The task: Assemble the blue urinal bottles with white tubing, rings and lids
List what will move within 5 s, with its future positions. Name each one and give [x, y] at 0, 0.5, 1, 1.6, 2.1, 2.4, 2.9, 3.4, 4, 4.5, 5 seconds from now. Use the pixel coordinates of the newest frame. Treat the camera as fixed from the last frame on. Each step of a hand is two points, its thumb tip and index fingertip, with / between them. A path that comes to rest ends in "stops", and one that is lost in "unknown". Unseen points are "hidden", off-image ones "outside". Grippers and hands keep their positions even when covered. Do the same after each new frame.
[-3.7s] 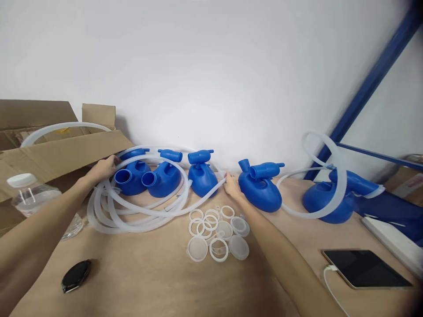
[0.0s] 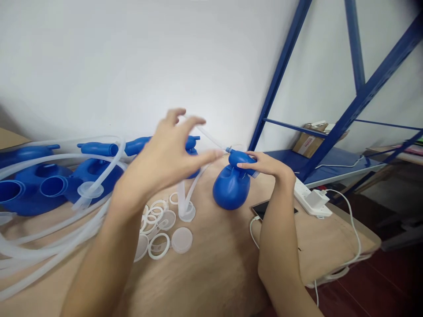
white tube with cap and clip: [182, 180] [152, 134] [145, 180] [142, 182] [154, 192] [153, 191] [61, 197] [75, 189] [46, 207] [57, 210] [57, 212]
blue urinal bottle: [231, 188] [233, 190] [235, 187] [238, 184] [235, 183] [220, 182] stops
blue funnel attachment: [242, 160] [247, 165] [249, 161] [251, 157] [261, 160] [268, 140] [191, 147] [197, 144] [213, 143] [215, 140] [208, 143]
white lid with ring: [255, 170] [263, 173] [266, 166] [269, 158] [280, 161] [291, 138] [211, 150] [221, 145] [239, 137] [240, 136] [230, 139]
left hand: [214, 148]/[203, 121] [159, 123]/[159, 100] [155, 141]/[156, 134] [154, 149]/[150, 132] [163, 153]/[158, 133] [163, 145]/[163, 132] [176, 134]/[185, 134] [171, 139]/[173, 140] [179, 140]/[184, 141] [181, 138]/[183, 139] [177, 142]/[180, 144]
right hand: [237, 164]/[238, 156] [251, 177]/[250, 150] unknown

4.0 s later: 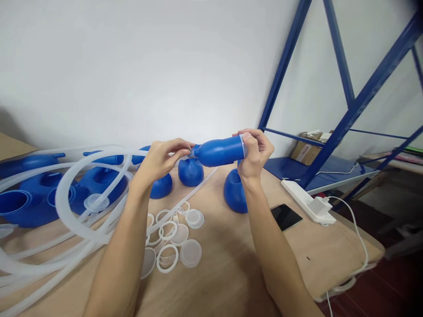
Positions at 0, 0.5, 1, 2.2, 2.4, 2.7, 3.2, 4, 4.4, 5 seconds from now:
white tube with cap and clip: [68, 217] [80, 220] [77, 222] [75, 219] [89, 207] [73, 206] [73, 215] [67, 191] [51, 213] [36, 199]
blue funnel attachment: [219, 151] [221, 149] [214, 152] [206, 147] [199, 146] [203, 151] [206, 152] [178, 166] [173, 177] [141, 178]
white lid with ring: [243, 146] [245, 145] [235, 148] [229, 145] [226, 147] [232, 151] [230, 152] [197, 158] [187, 167] [176, 175]
left hand: [191, 150]/[194, 151] [192, 148]/[193, 149] [188, 152]/[189, 153] [190, 154]/[188, 146] [182, 151]/[176, 154] [188, 161]/[174, 161] [193, 162]/[179, 162] [184, 169]/[184, 152] [174, 190]/[177, 164] [151, 195]/[152, 167]
right hand: [246, 132]/[238, 135] [248, 130]/[240, 134] [233, 140]/[231, 137] [231, 135]/[222, 132] [205, 150]/[214, 135] [206, 152]/[220, 140] [205, 155]/[216, 146] [190, 150]/[189, 152] [178, 162]/[173, 163] [162, 192]/[170, 147]

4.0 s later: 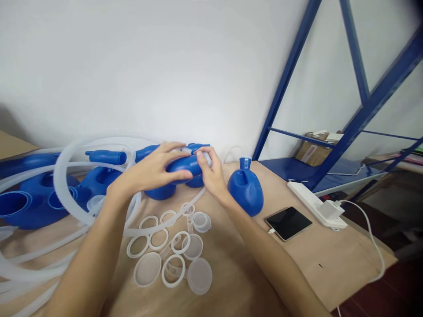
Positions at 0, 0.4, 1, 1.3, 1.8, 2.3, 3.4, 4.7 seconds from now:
white tube with cap and clip: [66, 201] [47, 225] [28, 210] [0, 211] [125, 264] stops
blue funnel attachment: [184, 167] [179, 179] [145, 180] [139, 182] [149, 181] [155, 181] hidden [143, 195]
white lid with ring: [205, 159] [194, 169] [184, 177] [182, 183] [186, 180] [192, 179] [174, 193] [177, 204]
left hand: [191, 171]/[190, 153] [180, 193]/[183, 166] [157, 198]/[156, 168] [147, 189]/[149, 167] [157, 178]/[155, 166] [164, 179]/[158, 167] unknown
right hand: [198, 151]/[196, 153] [185, 164]/[179, 164] [169, 197]/[176, 147] [169, 212]/[174, 154] [167, 182]/[177, 162] [177, 183]/[183, 171] [169, 210]/[184, 203] [244, 167]/[246, 166]

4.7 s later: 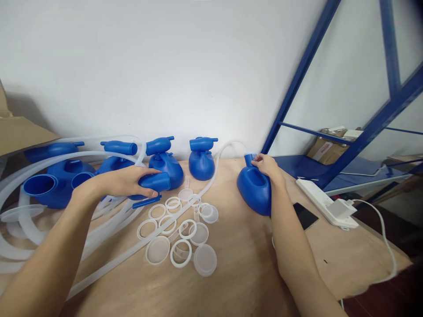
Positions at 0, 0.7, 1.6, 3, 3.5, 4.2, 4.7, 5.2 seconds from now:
blue urinal bottle: [254, 188] [256, 187] [248, 196] [235, 193] [233, 193] [239, 186] [235, 184] [213, 188]
blue funnel attachment: [155, 183] [155, 182] [165, 185] [221, 216] [215, 202] [201, 166] [207, 170] [196, 155]
left hand: [161, 193]/[164, 176] [161, 194]/[163, 174] [169, 195]/[173, 174] [216, 231]/[227, 205] [215, 215]/[221, 190] [208, 181]/[200, 152] [200, 181]/[226, 179] [205, 173]/[178, 137]
right hand: [252, 162]/[254, 161] [249, 162]/[248, 150] [245, 157]/[243, 157] [236, 152]/[236, 159] [233, 158]/[235, 156] [239, 146]/[239, 140] [235, 137]/[238, 133] [228, 136]/[232, 135]

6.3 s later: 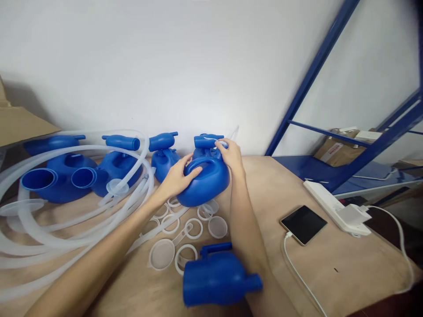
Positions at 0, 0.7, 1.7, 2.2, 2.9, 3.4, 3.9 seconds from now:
white tube with cap and clip: [159, 230] [159, 230] [159, 230] [159, 230] [159, 230] [183, 228] [184, 228]
blue urinal bottle: [204, 181] [211, 182] [197, 182] [197, 185] [198, 180] [188, 181] [188, 182]
blue funnel attachment: [217, 278] [222, 235] [174, 163] [173, 161] [185, 145] [191, 148] [195, 149]
left hand: [203, 170]/[198, 155] [215, 266]/[240, 248] [172, 142]/[172, 138] [158, 134]/[165, 141] [198, 161]/[189, 160] [197, 168]/[186, 163] [199, 169]/[186, 167]
right hand: [216, 140]/[215, 142] [222, 140]/[221, 141] [201, 131]/[202, 128] [202, 133]/[203, 132] [214, 129]/[214, 128] [216, 134]/[213, 141] [217, 136]/[212, 141]

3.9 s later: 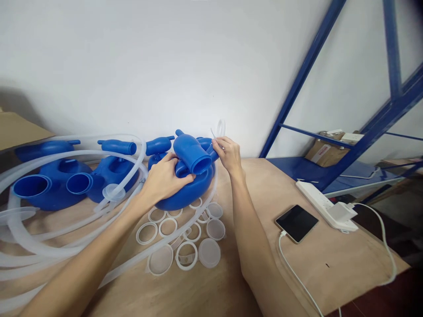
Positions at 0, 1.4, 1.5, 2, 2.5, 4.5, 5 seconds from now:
white tube with cap and clip: [182, 230] [224, 177] [224, 177] [224, 177] [224, 177] [251, 143] [231, 56]
blue urinal bottle: [185, 185] [175, 183] [174, 184] [153, 176] [152, 172] [230, 161] [230, 161]
blue funnel attachment: [192, 152] [188, 159] [188, 159] [167, 145] [160, 138] [237, 142] [237, 142]
left hand: [195, 172]/[183, 170] [187, 177]/[180, 166] [186, 178]/[179, 166] [166, 164]/[158, 153] [164, 159]/[153, 150] unknown
right hand: [212, 140]/[208, 144] [215, 150]/[223, 161] [215, 151]/[222, 162] [207, 181]/[214, 185] [261, 179]/[260, 169] [346, 154]/[354, 154] [337, 132]/[346, 128]

